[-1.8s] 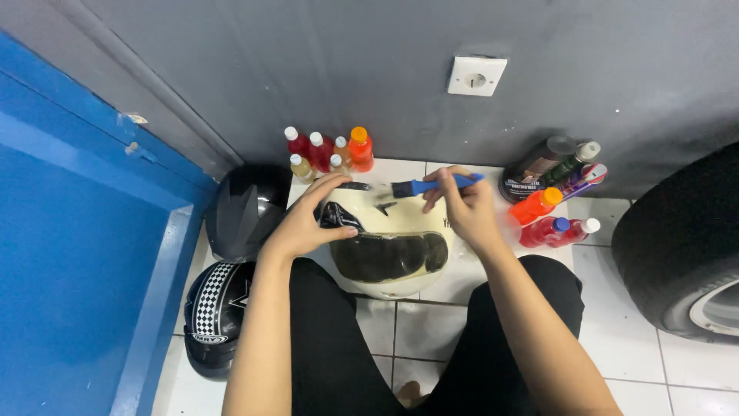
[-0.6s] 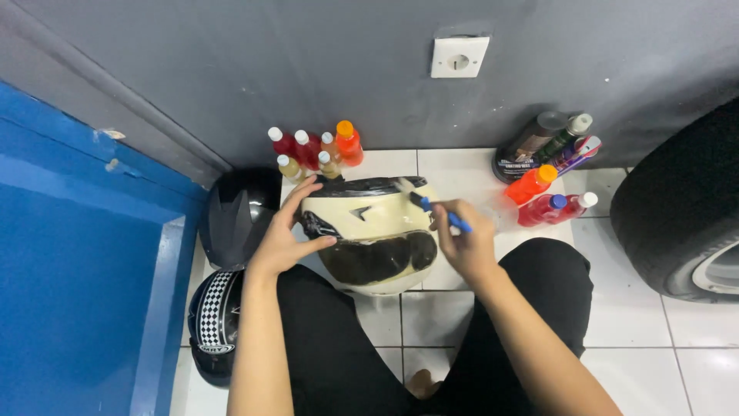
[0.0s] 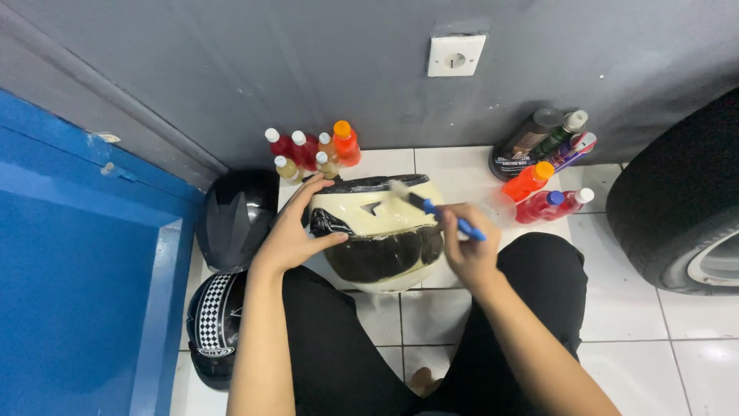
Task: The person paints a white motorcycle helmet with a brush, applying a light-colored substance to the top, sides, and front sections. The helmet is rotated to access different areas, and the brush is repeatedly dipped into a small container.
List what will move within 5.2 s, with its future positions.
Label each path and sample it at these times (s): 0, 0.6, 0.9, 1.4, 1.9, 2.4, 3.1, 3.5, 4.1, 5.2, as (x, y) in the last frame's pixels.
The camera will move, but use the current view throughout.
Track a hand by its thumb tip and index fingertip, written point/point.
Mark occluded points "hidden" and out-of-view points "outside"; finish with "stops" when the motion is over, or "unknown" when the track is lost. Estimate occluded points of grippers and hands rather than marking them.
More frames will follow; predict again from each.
cream white motorcycle helmet: (376, 232) (370, 232) (368, 234) (371, 231) (400, 227) (415, 227) (430, 206) (430, 205) (426, 202) (424, 204)
blue-handled paintbrush: (435, 209) (434, 211) (442, 208) (447, 199) (435, 210) (472, 186) (476, 192) (482, 190) (474, 185) (469, 189)
left hand: (347, 240)/(335, 183) (330, 239)/(321, 182) (322, 244)/(315, 191) (323, 246)/(314, 192) (391, 228)/(373, 170) (404, 218)/(402, 163) (402, 188)/(390, 155) (403, 190)/(398, 152) (397, 193)/(391, 152) (395, 193)/(385, 153)
right hand: (446, 207)/(439, 212) (451, 205)/(439, 210) (460, 194)/(447, 203) (464, 184)/(452, 193) (450, 202)/(437, 208) (501, 170)/(483, 181) (502, 172)/(484, 185) (501, 176)/(482, 184) (494, 176)/(478, 187) (485, 176)/(472, 190)

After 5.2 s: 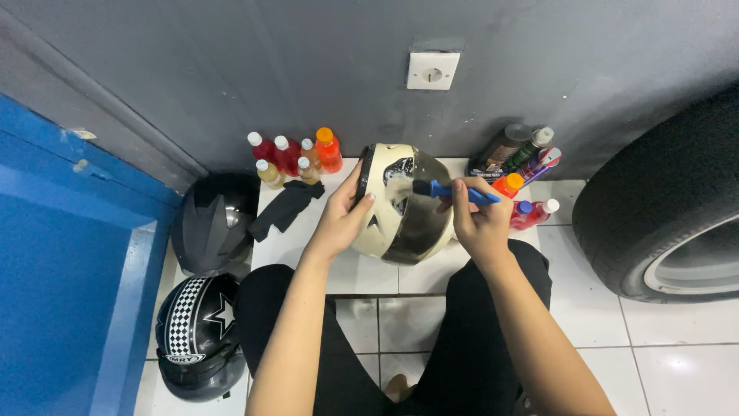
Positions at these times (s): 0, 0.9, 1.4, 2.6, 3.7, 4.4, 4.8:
cream white motorcycle helmet: (401, 206) (390, 217) (379, 212) (389, 199) (364, 215) (362, 201) (373, 195)
blue-handled paintbrush: (442, 191) (452, 192) (425, 232) (431, 237) (463, 225) (446, 237) (458, 236)
left hand: (373, 194)/(364, 156) (381, 185)/(382, 178) (367, 173)/(367, 167) (329, 185)/(326, 178) (334, 258)/(331, 257) (345, 257)/(337, 245) (363, 259)/(353, 240)
right hand: (457, 178)/(445, 191) (465, 178)/(451, 190) (419, 217)/(421, 235) (431, 226)/(431, 234) (479, 217)/(466, 222) (459, 233)/(447, 236) (472, 236)/(459, 236)

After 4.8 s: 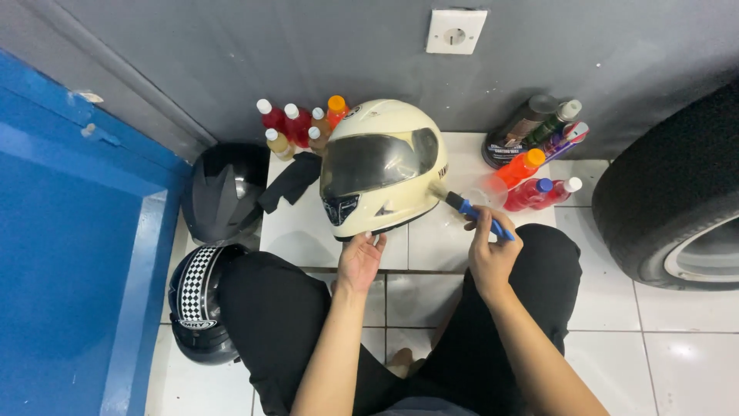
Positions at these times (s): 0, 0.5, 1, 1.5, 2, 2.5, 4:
cream white motorcycle helmet: (382, 166) (380, 167) (387, 168) (385, 176) (392, 181) stops
blue-handled paintbrush: (470, 209) (422, 239) (488, 184) (449, 140) (457, 148) (469, 153) (411, 184)
left hand: (371, 232)/(360, 213) (378, 230)/(365, 211) (385, 240)/(375, 221) (394, 255)/(387, 229) (411, 264)/(404, 244) (417, 267)/(419, 254) (370, 235)/(376, 219)
right hand: (486, 209)/(472, 210) (425, 245)/(421, 242) (503, 190)/(489, 186) (446, 148)/(441, 143) (447, 162)/(443, 159) (458, 166)/(457, 159) (411, 189)/(405, 184)

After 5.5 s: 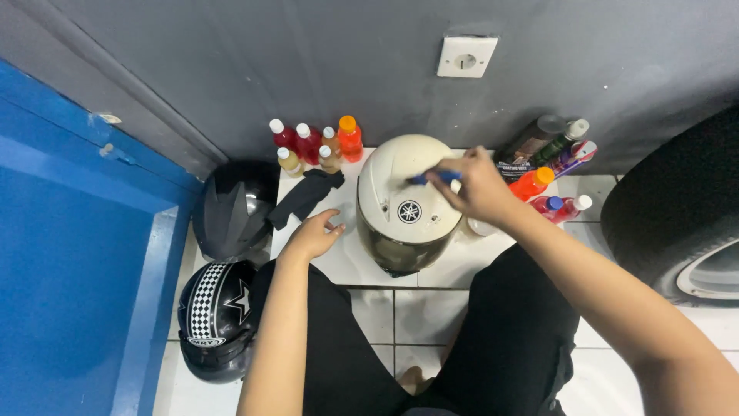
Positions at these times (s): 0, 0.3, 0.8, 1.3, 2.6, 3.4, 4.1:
blue-handled paintbrush: (430, 178) (406, 216) (402, 159) (400, 192) (457, 200) (479, 189) (454, 195)
left hand: (342, 226)/(337, 214) (363, 243)/(356, 240) (385, 268)/(375, 261) (364, 219)/(355, 193) (245, 268)/(275, 262) (316, 276)/(279, 254) (319, 261)/(302, 250)
right hand: (429, 179)/(431, 179) (398, 217)/(403, 219) (391, 160)/(394, 159) (391, 197)/(393, 196) (462, 196)/(457, 206) (482, 183)/(479, 186) (460, 189)/(456, 198)

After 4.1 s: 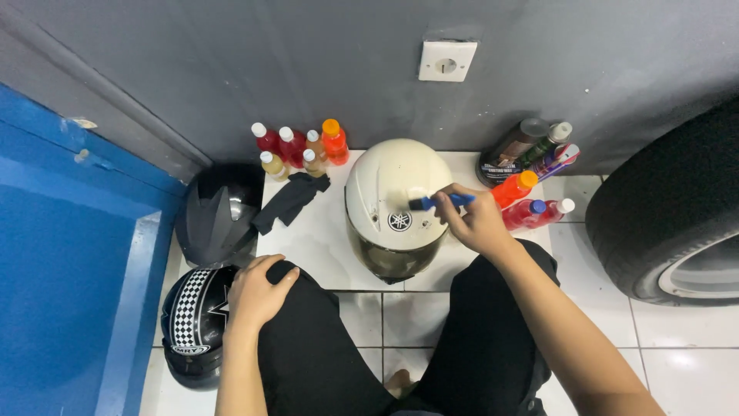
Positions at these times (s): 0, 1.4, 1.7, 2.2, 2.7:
blue-handled paintbrush: (433, 202) (398, 156) (387, 172) (470, 190) (476, 205)
left hand: (299, 269)/(283, 258) (282, 282)/(274, 309) (290, 261)/(277, 296) (309, 245)/(300, 261) (326, 218)/(312, 209)
right hand: (438, 196)/(435, 206) (395, 151)/(403, 161) (380, 170)/(383, 175) (472, 183)/(469, 188) (481, 191)/(477, 205)

